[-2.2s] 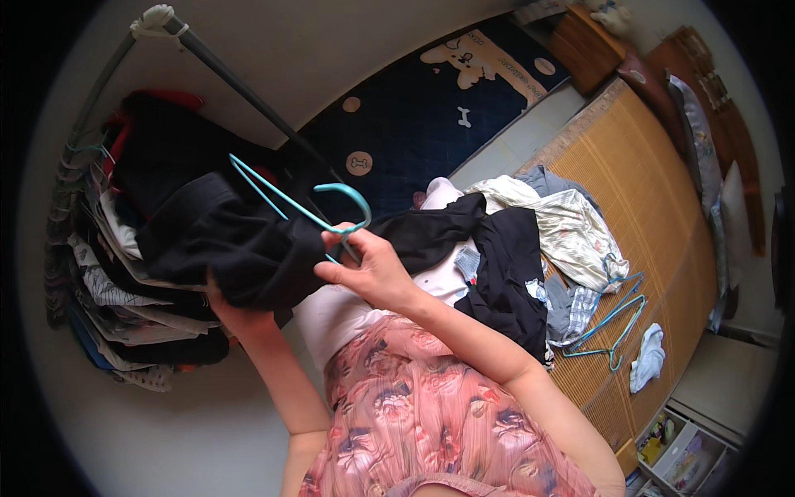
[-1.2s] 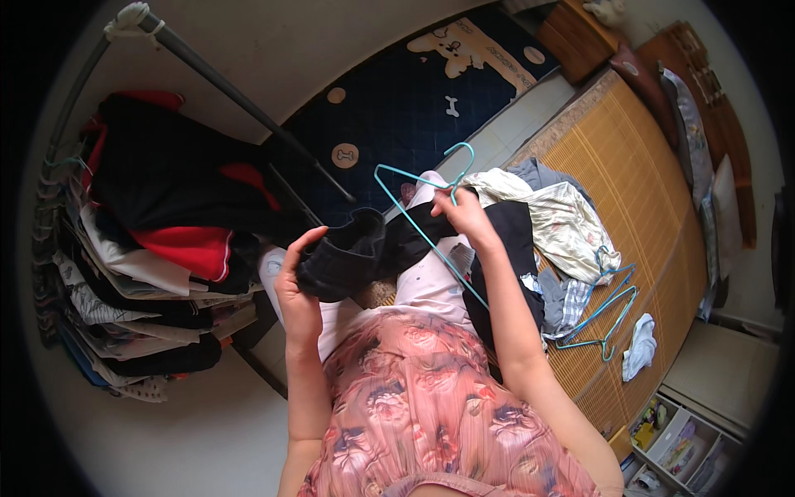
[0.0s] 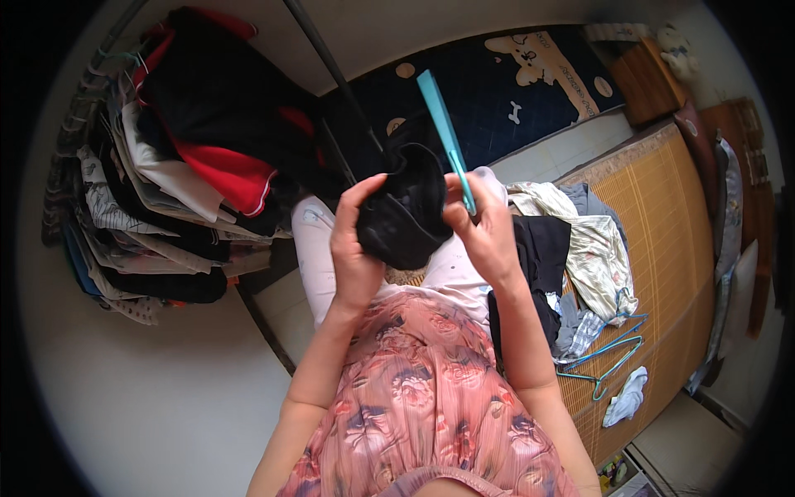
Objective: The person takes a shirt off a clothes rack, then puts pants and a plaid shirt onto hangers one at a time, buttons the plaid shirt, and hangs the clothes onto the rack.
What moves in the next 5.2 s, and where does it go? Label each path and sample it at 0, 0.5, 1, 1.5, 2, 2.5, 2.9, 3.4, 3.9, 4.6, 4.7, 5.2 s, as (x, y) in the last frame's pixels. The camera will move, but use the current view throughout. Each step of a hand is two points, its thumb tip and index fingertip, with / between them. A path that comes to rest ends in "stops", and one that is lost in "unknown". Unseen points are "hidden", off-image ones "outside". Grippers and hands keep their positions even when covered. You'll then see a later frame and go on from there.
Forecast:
black garment: (404, 209) (450, 229) (376, 158) (321, 167) (369, 190) (420, 145) (422, 108) (408, 131) (402, 133) (452, 96) (477, 121) (488, 242)
teal hanger: (450, 149) (467, 202) (570, 131) (433, 76) (427, 138) (537, 62) (547, 38) (511, 87) (485, 90) (603, 70) (615, 84) (561, 258)
left hand: (394, 222)/(382, 179) (424, 264)/(424, 191) (317, 101)/(325, 84) (338, 142)/(354, 127) (351, 110)/(367, 94) (307, 118)/(321, 92) (272, 78)/(295, 47) (337, 34)/(354, 31) (407, 42)/(409, 33) (298, 42)/(328, 19) (321, 90)/(356, 68) (430, 294)/(439, 283)
right hand: (436, 205)/(444, 193) (469, 220)/(462, 208) (570, 134)/(553, 131) (431, 109)/(421, 91) (398, 178)/(386, 140) (556, 73)/(536, 58) (578, 54)/(549, 32) (519, 117)/(512, 102) (460, 123)/(464, 102) (623, 81)/(606, 62) (637, 101)/(622, 79) (574, 280)/(572, 272)

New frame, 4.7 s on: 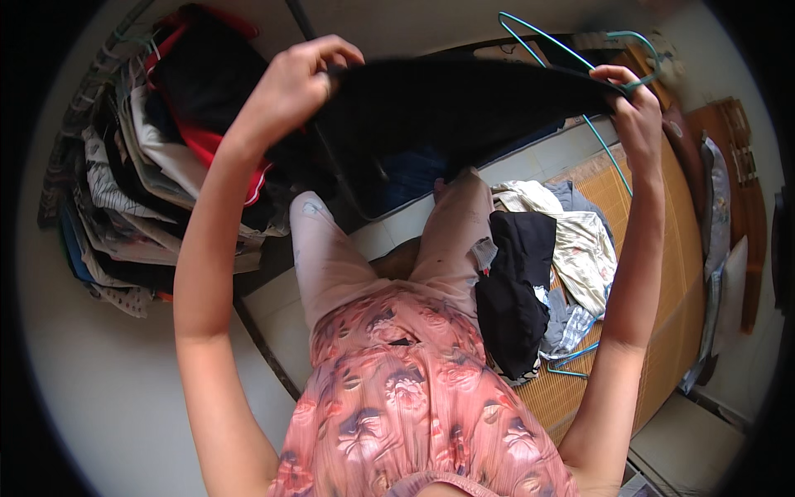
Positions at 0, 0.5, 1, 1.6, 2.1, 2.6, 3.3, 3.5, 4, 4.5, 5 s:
black garment: (460, 112) (474, 236) (480, 228) (475, 219) (440, 196) (427, 176) (406, 123) (386, 117) (362, 125) (370, 131) (382, 133)
teal hanger: (590, 77) (546, 247) (602, 219) (537, 204) (493, 204) (489, 149) (415, 65) (365, 67) (349, 75) (355, 80) (392, 80)
left hand: (318, 83)/(350, 64) (418, 285)/(427, 275) (439, 240)/(437, 228) (437, 229)/(441, 223) (368, 178)/(387, 171) (365, 170)/(378, 153) (324, 101)/(321, 79) (271, 106)/(266, 91) (265, 120)/(259, 107) (278, 119)/(273, 107) (303, 115)/(298, 100)
right hand: (611, 91)/(596, 72) (560, 272)/(558, 264) (643, 256)/(634, 224) (579, 225)/(571, 213) (529, 207)/(522, 202) (503, 157)/(496, 152) (427, 59)/(419, 54) (493, 25)/(472, 19) (437, 72)/(433, 54) (444, 66)/(439, 57) (389, 79)/(386, 53)

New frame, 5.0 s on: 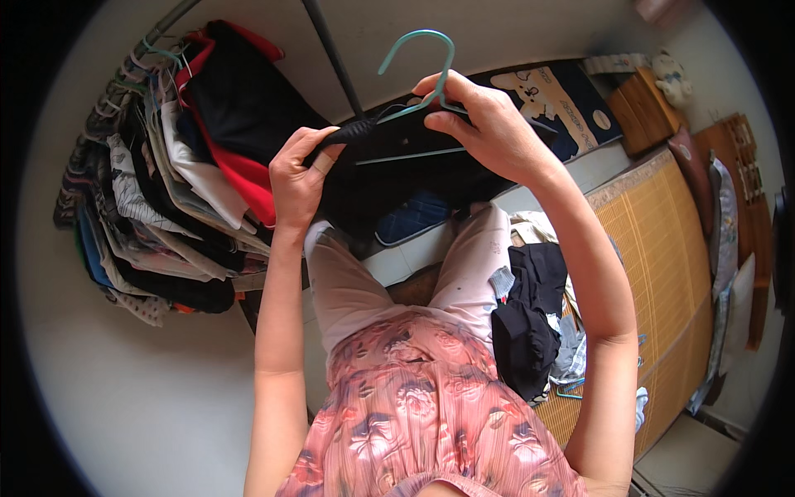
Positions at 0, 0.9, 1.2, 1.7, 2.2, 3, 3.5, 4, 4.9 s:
black garment: (416, 168) (423, 161) (427, 140) (438, 130) (407, 101) (287, 97) (271, 109) stops
teal hanger: (429, 118) (482, 88) (474, 64) (398, 65) (304, 7) (188, 40) (192, 56) (192, 56) hidden
left hand: (344, 145)/(339, 130) (301, 154)/(297, 150) (298, 134)/(296, 125) (346, 62)/(345, 52) (310, 83)/(279, 65) (272, 131)/(269, 116) (331, 203)/(318, 183) (456, 266)/(467, 257) (522, 331)/(535, 322)
right hand: (428, 120)/(426, 93) (500, 69)/(490, 75) (489, 47)/(476, 52) (478, 105)/(468, 52) (393, 65)/(401, 56) (231, 92)/(237, 63) (302, 200)/(303, 179) (460, 269)/(451, 273) (526, 339)/(529, 335)

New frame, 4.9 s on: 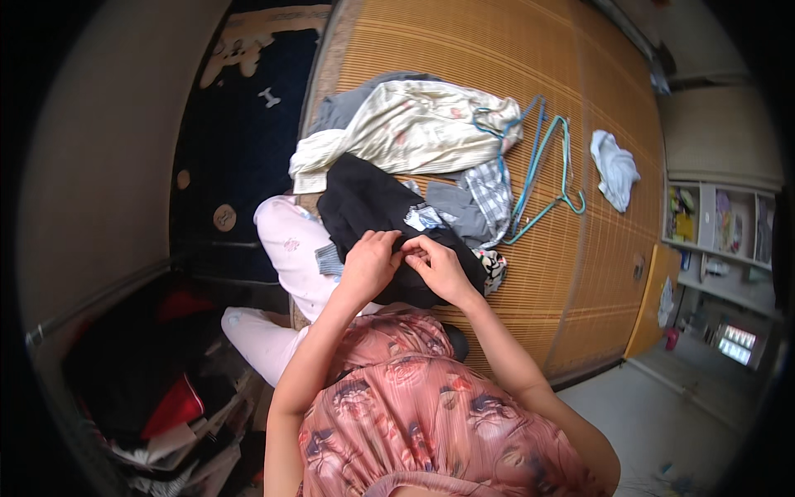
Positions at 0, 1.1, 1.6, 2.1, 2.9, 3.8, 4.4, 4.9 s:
blue hanger: (522, 149) (543, 135) (419, 152) (531, 200) (707, 176) (609, 164) (628, 109) (516, 131)
plaid shirt: (489, 193) (489, 193) (489, 193) (489, 193) (650, 182) (561, 193) (528, 128) (380, 131)
grey garment: (453, 209) (453, 209) (453, 209) (453, 209) (586, 188) (407, 138) stops
left hand: (397, 255)/(399, 234) (403, 264)/(401, 241) (421, 233)/(420, 220) (429, 263)/(432, 245) (506, 223)/(511, 142) (434, 184)/(433, 105) (406, 61)/(424, 43) (225, 87)/(233, 57)
right hand: (408, 257)/(407, 249) (545, 209)/(536, 207) (455, 243)/(442, 247) (506, 188)/(509, 178) (692, 214)/(691, 186) (600, 165)/(589, 169) (657, 143)/(641, 152) (512, 129)/(506, 134)

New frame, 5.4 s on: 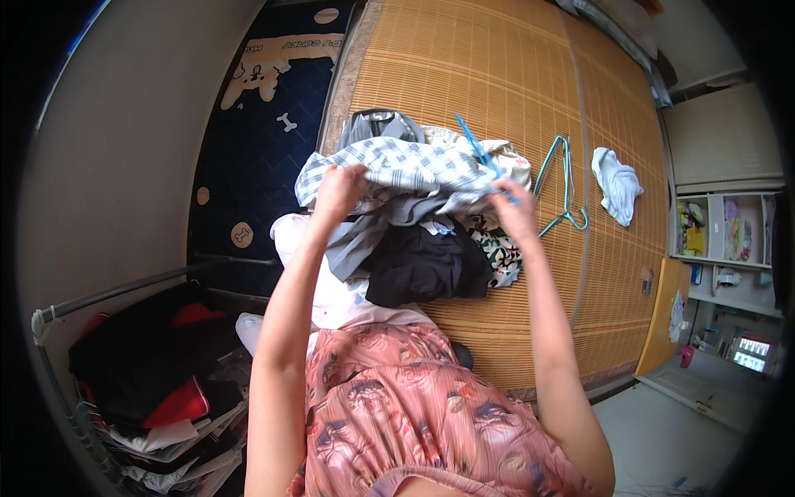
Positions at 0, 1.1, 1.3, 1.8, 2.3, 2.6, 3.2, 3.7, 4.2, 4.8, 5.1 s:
blue hanger: (487, 162) (490, 203) (479, 209) (435, 228) (457, 205) (493, 179) (502, 164) (619, 187) (523, 182) (447, 210) (455, 220)
plaid shirt: (404, 171) (390, 248) (390, 248) (375, 262) (410, 280) (431, 260) (413, 231) (571, 317) (411, 216) (407, 236) (403, 236)
left hand: (365, 181)/(365, 159) (375, 227)/(378, 203) (391, 191)/(398, 166) (433, 285)/(446, 263) (444, 243)/(469, 216) (424, 233)/(427, 210) (234, 208)/(242, 173) (183, 152)/(178, 86) (401, 250)/(406, 231) (321, 194)/(308, 194) (321, 191)/(325, 200)
right hand: (486, 194)/(491, 188) (500, 229)/(493, 234) (490, 230)/(483, 239) (439, 269)/(453, 268) (501, 252)/(495, 249) (514, 225)/(503, 224) (492, 219)/(501, 207) (647, 255)/(649, 254) (516, 216)/(518, 202) (480, 223)/(480, 215) (490, 226)/(485, 222)

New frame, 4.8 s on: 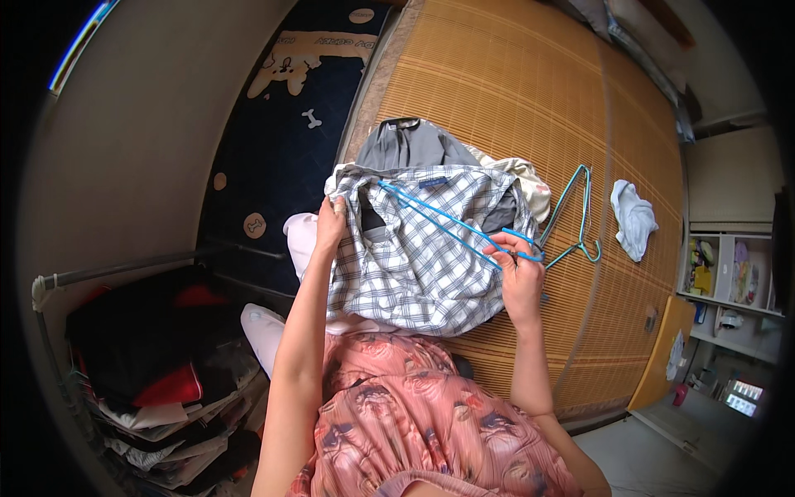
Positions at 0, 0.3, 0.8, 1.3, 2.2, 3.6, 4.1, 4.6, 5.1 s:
blue hanger: (466, 230) (473, 241) (451, 244) (473, 216) (379, 219) (110, 196) (113, 253) (124, 279) (123, 270)
plaid shirt: (422, 248) (418, 249) (414, 259) (413, 249) (414, 269) (149, 217) (143, 287) (166, 316) (159, 297)
left hand: (341, 195)/(328, 193) (341, 193)/(345, 202) (384, 276)/(394, 240) (390, 295)/(402, 273) (312, 256)/(309, 246) (95, 263)/(88, 255) (119, 283)/(107, 274) (136, 317)/(126, 308) (126, 306)/(124, 302)
right hand: (497, 247)/(498, 238) (507, 251)/(502, 247) (479, 242)/(475, 240) (522, 220)/(512, 216) (509, 210)/(510, 202) (225, 224)/(212, 203) (77, 249)/(75, 236) (86, 244)/(99, 256) (81, 258)/(79, 257)

